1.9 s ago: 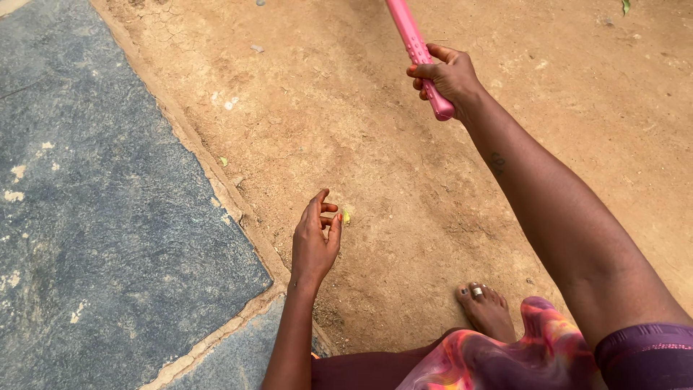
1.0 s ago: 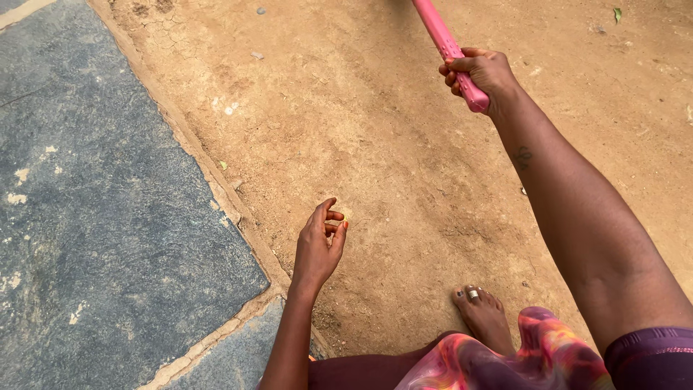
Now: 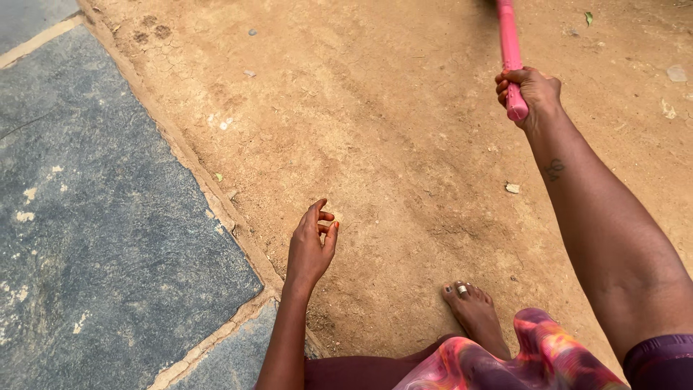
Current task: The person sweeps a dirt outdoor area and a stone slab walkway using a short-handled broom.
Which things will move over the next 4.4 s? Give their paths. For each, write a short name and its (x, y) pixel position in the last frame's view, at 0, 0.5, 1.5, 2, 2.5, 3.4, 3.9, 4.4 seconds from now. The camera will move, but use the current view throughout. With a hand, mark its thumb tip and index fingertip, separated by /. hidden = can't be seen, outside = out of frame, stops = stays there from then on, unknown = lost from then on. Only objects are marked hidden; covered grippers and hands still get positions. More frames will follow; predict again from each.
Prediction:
pink-handled grass broom: (509, 35) (444, 22) (572, 25) (575, 40) (437, 53) (634, 57) (686, 64) (610, 146)
left hand: (333, 226)/(323, 201) (339, 227)/(330, 203) (334, 218)/(306, 186) (334, 219)/(309, 187) (337, 219)/(314, 189) (337, 216)/(316, 185) (337, 216)/(314, 184) (376, 220)/(350, 184)
right hand: (507, 72)/(509, 68) (485, 92)/(486, 72) (566, 69)/(565, 69) (583, 73)/(574, 76) (518, 127)/(501, 103) (685, 131)/(668, 116) (675, 130)/(688, 116) (599, 147)/(628, 110)

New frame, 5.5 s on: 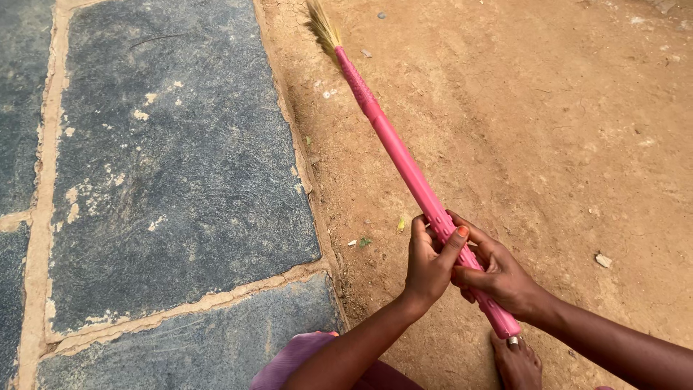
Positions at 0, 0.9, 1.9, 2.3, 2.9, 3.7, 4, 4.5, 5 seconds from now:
pink-handled grass broom: (391, 142) (402, 141) (415, 147) (415, 142) (437, 148) (431, 146) (393, 153) (403, 141) (410, 138)
left hand: (462, 230)/(446, 217) (460, 235)/(432, 202) (470, 244)/(420, 202) (453, 229)/(418, 193) (463, 239)/(430, 199) (456, 238)/(425, 200) (448, 234)/(406, 206) (446, 228)/(410, 199) (444, 225)/(413, 192)
right hand: (456, 272)/(452, 219) (455, 277)/(457, 231) (444, 269)/(449, 229) (437, 264)/(442, 222) (443, 275)/(445, 236) (437, 277)/(443, 236) (437, 270)/(435, 235) (435, 269)/(439, 222) (431, 261)/(431, 226)

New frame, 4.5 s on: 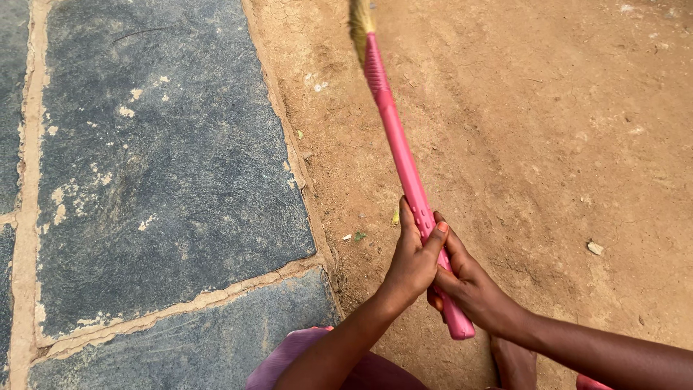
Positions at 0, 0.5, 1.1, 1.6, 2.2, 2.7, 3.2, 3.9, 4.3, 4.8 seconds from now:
pink-handled grass broom: (396, 135) (403, 131) (406, 137) (384, 138) (409, 139) (454, 148) (444, 153) (437, 135) (447, 112) (454, 126)
left hand: (442, 224)/(405, 194) (440, 220)/(407, 187) (435, 221)/(405, 191) (427, 210)/(395, 186) (444, 227)/(413, 195) (466, 239)/(441, 200) (456, 240)/(431, 202) (462, 240)/(443, 201) (457, 227)/(441, 184) (451, 228)/(433, 189)
right hand: (432, 266)/(434, 218) (428, 257)/(427, 221) (421, 251)/(416, 224) (419, 245)/(416, 215) (433, 265)/(437, 226) (445, 275)/(453, 234) (437, 270)/(439, 236) (442, 241)/(459, 204) (436, 232)/(462, 185) (432, 221)/(458, 182)

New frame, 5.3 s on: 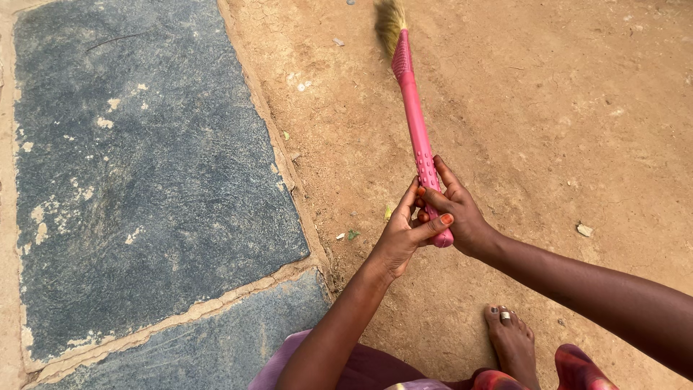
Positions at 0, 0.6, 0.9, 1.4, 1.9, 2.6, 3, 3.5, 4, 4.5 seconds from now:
pink-handled grass broom: (414, 108) (453, 108) (449, 118) (446, 135) (432, 119) (473, 120) (436, 129) (440, 114) (330, 115) (394, 98)
left hand: (447, 218)/(418, 178) (467, 248)/(442, 189) (470, 254)/(450, 200) (453, 233)/(436, 219) (456, 236)/(451, 234) (477, 254)/(474, 262) (468, 246)/(463, 252) (463, 241)/(460, 244) (411, 209)/(414, 218) (419, 213)/(420, 215)
right hand: (426, 192)/(437, 159) (443, 207)/(446, 184) (447, 207)/(444, 203) (446, 210)/(438, 221) (427, 209)/(421, 201) (445, 222)/(446, 209) (431, 221)/(429, 214) (426, 212)/(423, 203) (379, 210)/(371, 208) (399, 203)/(390, 205)

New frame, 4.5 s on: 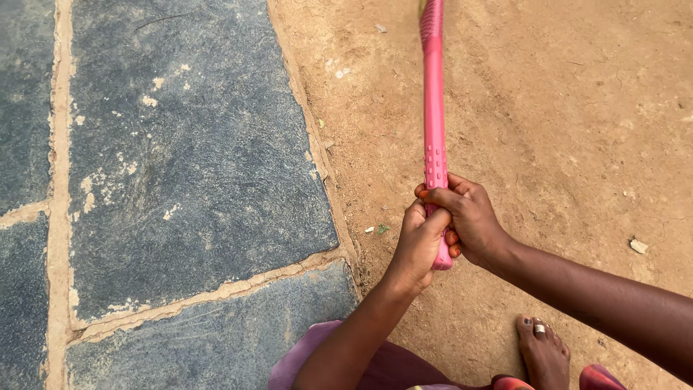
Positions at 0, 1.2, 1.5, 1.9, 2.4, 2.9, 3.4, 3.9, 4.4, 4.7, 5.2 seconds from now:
pink-handled grass broom: (433, 85) (378, 129) (386, 137) (382, 135) (370, 164) (376, 128) (396, 149) (392, 144) (427, 99) (407, 112) (405, 115)
left hand: (450, 205)/(450, 207) (455, 221)/(458, 227) (460, 227)/(463, 229) (452, 224)/(455, 235) (474, 261)/(482, 273) (494, 273)/(507, 295) (514, 296)/(519, 296) (489, 244)/(502, 259) (496, 238)/(501, 251) (457, 222)/(461, 237) (461, 218)/(457, 235)
right hand: (430, 193)/(421, 195) (426, 215)/(414, 218) (430, 221)/(423, 221) (428, 220)/(424, 220) (437, 262)/(424, 251) (454, 279)/(427, 246) (472, 292)/(437, 258) (458, 246)/(427, 224) (459, 235)/(441, 199) (433, 219)/(432, 214) (432, 212)/(424, 207)

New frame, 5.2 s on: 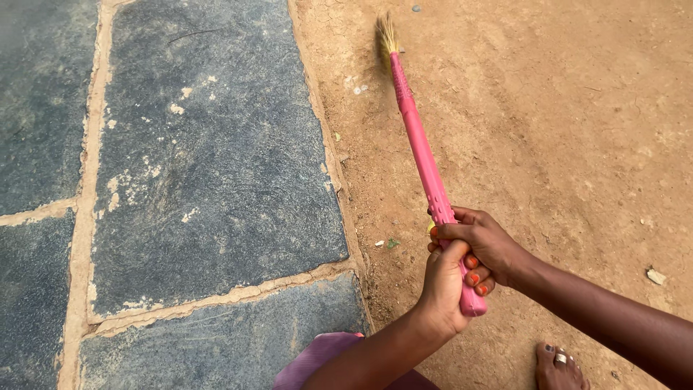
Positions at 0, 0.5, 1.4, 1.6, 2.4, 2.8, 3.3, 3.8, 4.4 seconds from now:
pink-handled grass broom: (416, 134) (415, 127) (454, 127) (480, 135) (440, 76) (437, 77) (432, 101) (487, 132) (502, 117)
left hand: (468, 237)/(464, 254) (471, 234)/(468, 250) (483, 243)/(479, 254) (490, 257)/(485, 258) (475, 237)/(467, 239) (462, 225)/(455, 229) (461, 227)/(458, 237) (486, 241)/(485, 242) (487, 240)/(485, 242)
right hand: (439, 230)/(432, 224) (441, 227)/(436, 217) (458, 226)/(452, 230) (467, 232)/(458, 234) (439, 219)/(432, 222) (434, 217)/(414, 202) (435, 218)/(420, 211) (466, 226)/(459, 229) (471, 221)/(461, 222)

